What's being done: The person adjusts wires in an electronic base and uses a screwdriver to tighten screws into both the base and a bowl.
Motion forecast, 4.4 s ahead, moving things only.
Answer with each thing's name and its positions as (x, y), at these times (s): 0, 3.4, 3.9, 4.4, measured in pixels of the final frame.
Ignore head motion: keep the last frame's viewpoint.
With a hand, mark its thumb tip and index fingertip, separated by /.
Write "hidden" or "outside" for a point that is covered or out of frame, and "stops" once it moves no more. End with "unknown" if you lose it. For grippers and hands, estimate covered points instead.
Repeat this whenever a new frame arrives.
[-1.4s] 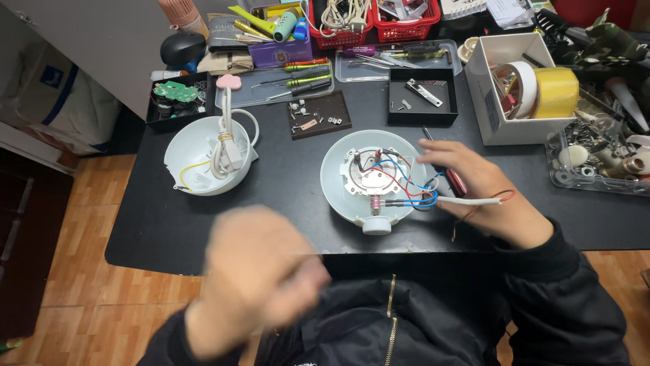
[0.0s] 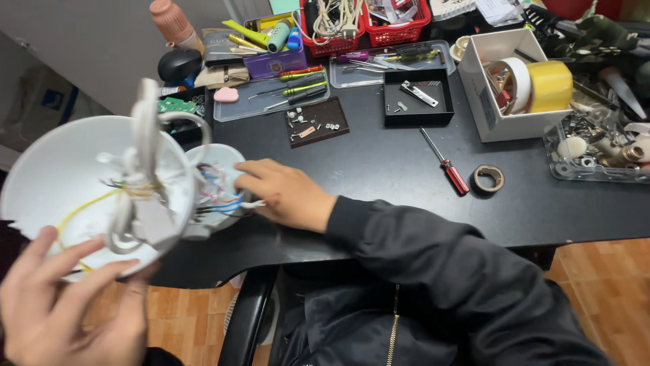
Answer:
white appliance base with wires and knob: (213, 188) (148, 199) stops
white plastic bowl-shaped cover: (99, 195) (356, 191) (350, 189) (364, 187)
bundled white power cord: (142, 183) (425, 224) stops
left hand: (142, 247)/(125, 260) (339, 234)/(337, 233) (361, 223)/(345, 220) (348, 191)/(352, 195)

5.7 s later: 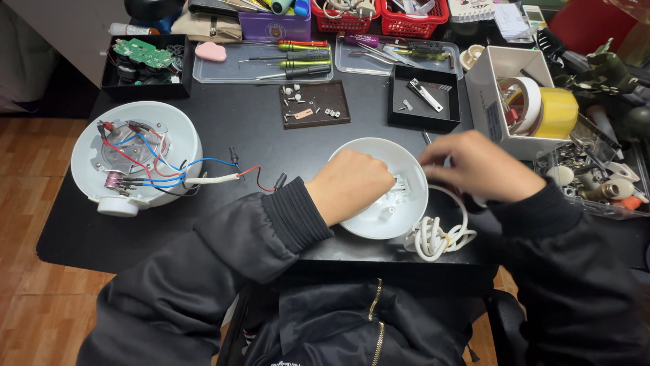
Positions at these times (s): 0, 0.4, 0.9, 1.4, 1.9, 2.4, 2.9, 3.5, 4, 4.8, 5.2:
small white plastic cable clamp: (407, 105) (407, 105) (410, 105) (414, 104) (440, 186) (441, 212) (426, 200) (400, 177) hidden hidden hidden
right hand: (420, 173)/(417, 168) (412, 99)/(407, 98) (419, 101)/(400, 101) (411, 106)/(408, 88) (440, 192)/(443, 159) (442, 221)/(440, 183) (430, 200)/(428, 189) (409, 173)/(403, 174) (397, 184)/(399, 179) (397, 185)/(401, 181) (401, 188)/(401, 179)

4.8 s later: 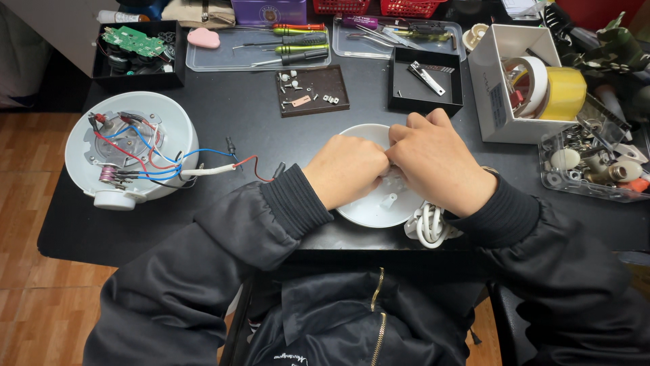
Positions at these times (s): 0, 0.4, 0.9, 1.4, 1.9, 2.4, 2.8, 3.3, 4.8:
right hand: (397, 171)/(401, 167) (402, 174)/(402, 165) (404, 175)/(403, 165) (403, 174)/(402, 165) (401, 173)/(400, 166) (403, 181)/(399, 173) stops

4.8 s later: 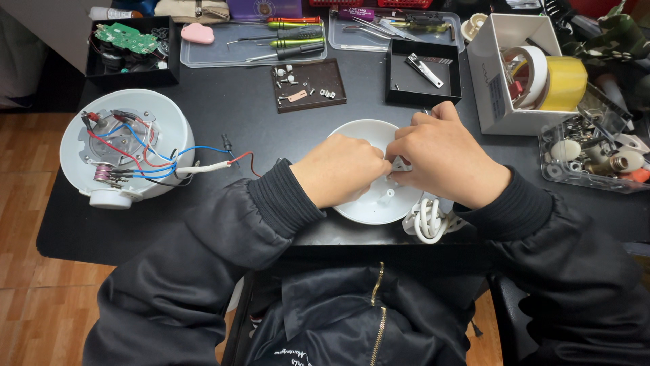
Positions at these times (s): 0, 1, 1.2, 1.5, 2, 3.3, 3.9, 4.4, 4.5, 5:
right hand: (401, 178)/(396, 166) (404, 176)/(395, 167) (403, 175)/(395, 167) (404, 175)/(395, 166) (421, 88)/(415, 87) (407, 68)/(404, 70) (396, 149)/(392, 143) (397, 162)/(395, 157) stops

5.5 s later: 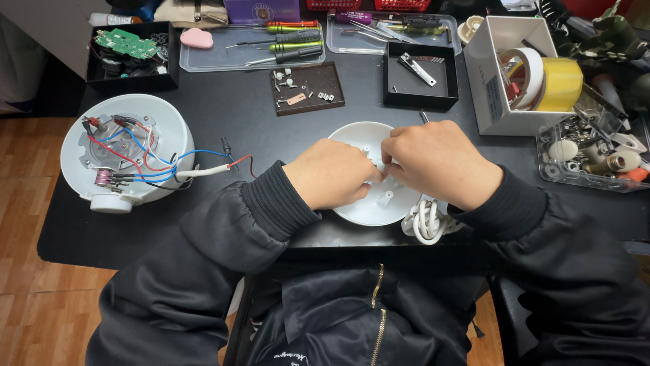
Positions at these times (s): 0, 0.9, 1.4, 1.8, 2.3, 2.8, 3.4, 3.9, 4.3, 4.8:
red-handled screwdriver: (424, 117) (424, 117) (424, 117) (424, 117) (424, 117) (444, 152) (467, 120) (454, 123) (451, 125) (431, 135)
left hand: (365, 184)/(369, 177) (365, 184)/(368, 177) (366, 183)/(369, 178) (365, 183)/(371, 176) (363, 182)/(382, 182) stops
right hand: (394, 165)/(398, 161) (395, 167)/(395, 163) (396, 167)/(395, 164) (397, 166)/(394, 162) (437, 134)/(428, 124) (443, 164)/(452, 147) (474, 129)/(467, 118) (463, 118)/(482, 91) (458, 121)/(475, 94) (422, 134)/(444, 111)

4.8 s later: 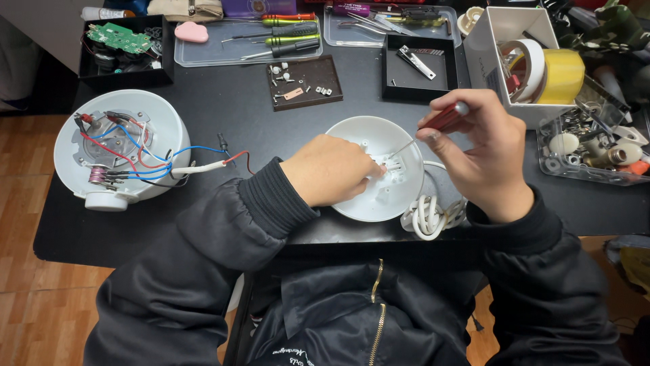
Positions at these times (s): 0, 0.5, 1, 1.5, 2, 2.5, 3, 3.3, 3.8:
red-handled screwdriver: (429, 130) (413, 137) (412, 139) (410, 141) (409, 139) (405, 135) (405, 132) (400, 135) (399, 132)
right hand: (419, 129)/(441, 105) (407, 140)/(420, 115) (404, 142)/(416, 118) (403, 142)/(413, 120) (404, 141)/(415, 118) (418, 127)/(401, 98) (409, 127)/(414, 102) (400, 138)/(408, 108) (399, 135)/(407, 98)

